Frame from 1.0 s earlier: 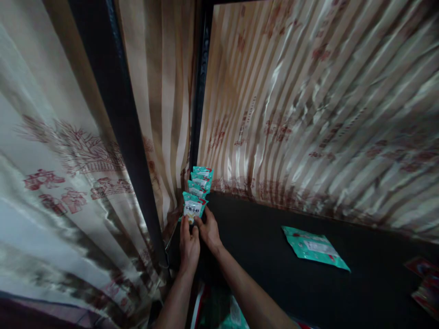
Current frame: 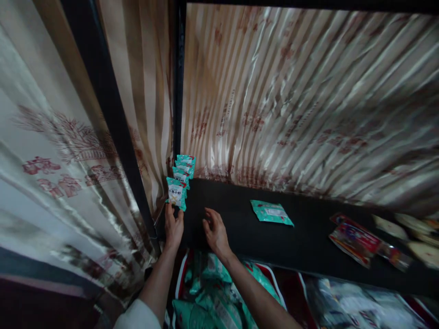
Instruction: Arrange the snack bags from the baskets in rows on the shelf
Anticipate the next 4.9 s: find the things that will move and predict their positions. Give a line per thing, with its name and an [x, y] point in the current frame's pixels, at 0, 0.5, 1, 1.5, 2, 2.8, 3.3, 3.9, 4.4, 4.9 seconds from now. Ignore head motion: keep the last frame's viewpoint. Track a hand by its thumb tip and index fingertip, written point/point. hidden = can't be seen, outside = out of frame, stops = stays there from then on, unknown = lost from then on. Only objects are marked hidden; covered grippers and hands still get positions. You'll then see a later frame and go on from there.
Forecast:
teal snack bag: hidden hidden hidden [266, 288] [234, 271] [181, 211] [175, 201] stops
left hand: [180, 212]/[173, 203] [218, 285]/[224, 275] [236, 315]/[243, 302] [243, 316]/[239, 283] [228, 296]/[216, 266] [176, 230]/[170, 215] [177, 220]/[174, 209] [174, 218]/[171, 208] stops
right hand: [206, 220]/[204, 210] [263, 287]/[259, 271] [269, 294]/[257, 276] [308, 314]/[293, 291] [261, 270]/[255, 249] [184, 221]/[186, 211] [177, 211]/[180, 202] [181, 213]/[183, 202] [185, 196]/[186, 189] unknown

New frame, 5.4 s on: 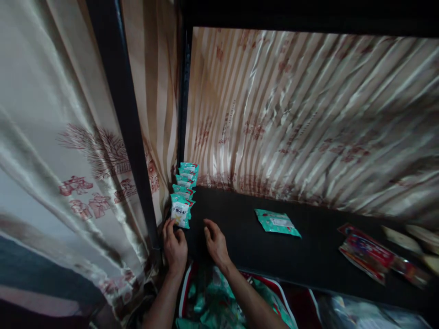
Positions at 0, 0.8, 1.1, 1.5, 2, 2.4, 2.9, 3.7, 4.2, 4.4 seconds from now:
teal snack bag: [277, 222] [277, 222] [277, 222] [277, 222] [277, 222] [277, 222] [277, 222] [268, 211] [231, 192] [225, 190]
teal snack bag: hidden hidden hidden outside [285, 324] [257, 270] [240, 244] [247, 234] [239, 232] [239, 232]
left hand: [177, 230]/[176, 220] outside outside outside/[250, 310] outside/[260, 299] [255, 274]/[241, 256] [237, 249]/[226, 234] [243, 231]/[238, 224] [224, 205]/[226, 201] [216, 200]/[218, 198]
right hand: [206, 227]/[203, 221] outside outside outside [314, 308]/[292, 292] [279, 291]/[260, 271] [250, 250]/[242, 249] [278, 218]/[268, 214] [242, 187]/[236, 190] [233, 187]/[228, 187]

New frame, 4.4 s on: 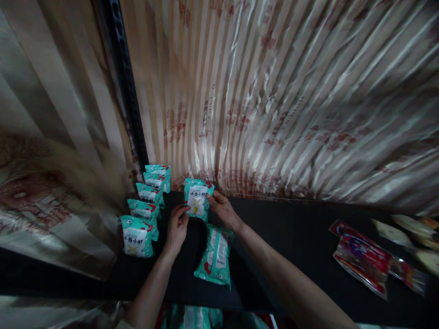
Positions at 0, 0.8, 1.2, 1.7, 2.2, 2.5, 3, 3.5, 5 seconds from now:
teal snack bag: [198, 199] [180, 183] [175, 183] stops
teal snack bag: [216, 255] [216, 255] [216, 255] [216, 255] [216, 255] [216, 254] [213, 262] [204, 219] [176, 192]
left hand: [187, 214]/[191, 209] [182, 210]/[181, 201] [182, 210]/[181, 203] [181, 212]/[181, 205] [193, 231]/[197, 228] [208, 255]/[206, 240] [203, 249]/[204, 253] [194, 234]/[190, 224] [180, 220]/[176, 207]
right hand: [207, 196]/[202, 195] [186, 191]/[184, 186] [182, 191]/[180, 187] [178, 191]/[178, 188] [223, 210]/[221, 205] [236, 265]/[228, 243] [223, 270]/[218, 246] [206, 228]/[208, 220] [180, 201]/[181, 189]

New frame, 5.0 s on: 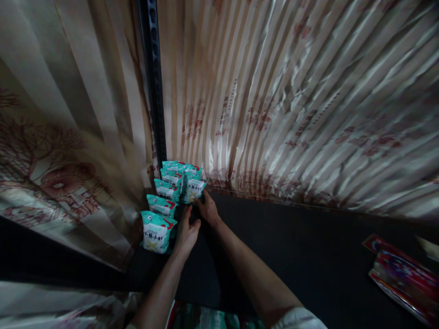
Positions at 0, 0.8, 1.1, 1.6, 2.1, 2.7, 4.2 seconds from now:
teal snack bag: hidden hidden hidden outside outside outside [192, 200]
left hand: [197, 219]/[193, 205] outside outside/[218, 319] outside outside outside [194, 231]/[192, 217]
right hand: [196, 199]/[197, 187] outside outside outside outside outside [198, 206]/[201, 195]

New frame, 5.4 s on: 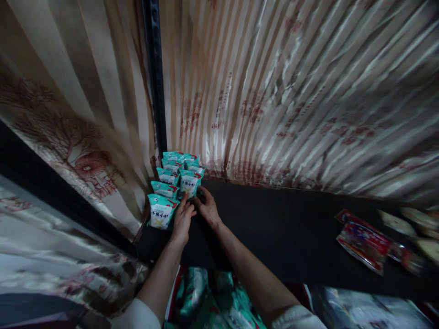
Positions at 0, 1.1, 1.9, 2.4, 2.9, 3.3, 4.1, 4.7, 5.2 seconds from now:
teal snack bag: hidden [231, 312] outside [222, 269] [206, 217] [194, 207] [181, 217] [180, 217] [196, 210]
left hand: [192, 206]/[189, 194] outside outside/[222, 304] [214, 284]/[204, 257] [198, 233]/[190, 217] [184, 234]/[180, 219] [156, 223]/[141, 209] stops
right hand: [197, 199]/[199, 190] outside/[238, 313] outside/[260, 317] [237, 303]/[227, 273] [210, 228]/[209, 221] [198, 215]/[198, 208] [185, 226]/[185, 218] [185, 226]/[185, 222] [203, 216]/[208, 207]

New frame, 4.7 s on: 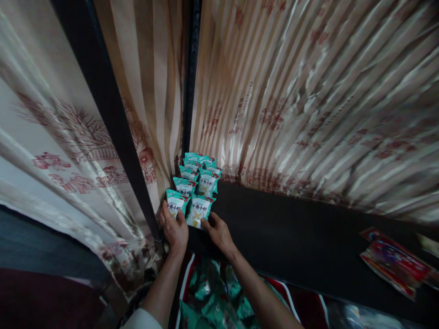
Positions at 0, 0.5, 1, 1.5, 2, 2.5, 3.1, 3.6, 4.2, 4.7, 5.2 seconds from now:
teal snack bag: [199, 211] [213, 207] [216, 206] [216, 206] [212, 207] [211, 202] [206, 198] [205, 198] [204, 202] stops
left hand: [178, 210]/[166, 200] [177, 211]/[166, 200] [175, 210]/[161, 201] [177, 209]/[164, 200] [180, 208]/[163, 200] [186, 213]/[175, 199] [198, 221]/[201, 208] [200, 222]/[204, 209] [229, 289]/[239, 289] [223, 319]/[223, 300] [249, 319]/[230, 276]
right hand: [203, 219]/[203, 217] [220, 212]/[224, 205] [189, 198]/[193, 188] [188, 201]/[188, 197] [221, 200]/[231, 192] [212, 206]/[224, 197] [208, 204]/[216, 195] [210, 208]/[218, 198] [241, 322]/[236, 306] outside/[244, 312] unknown

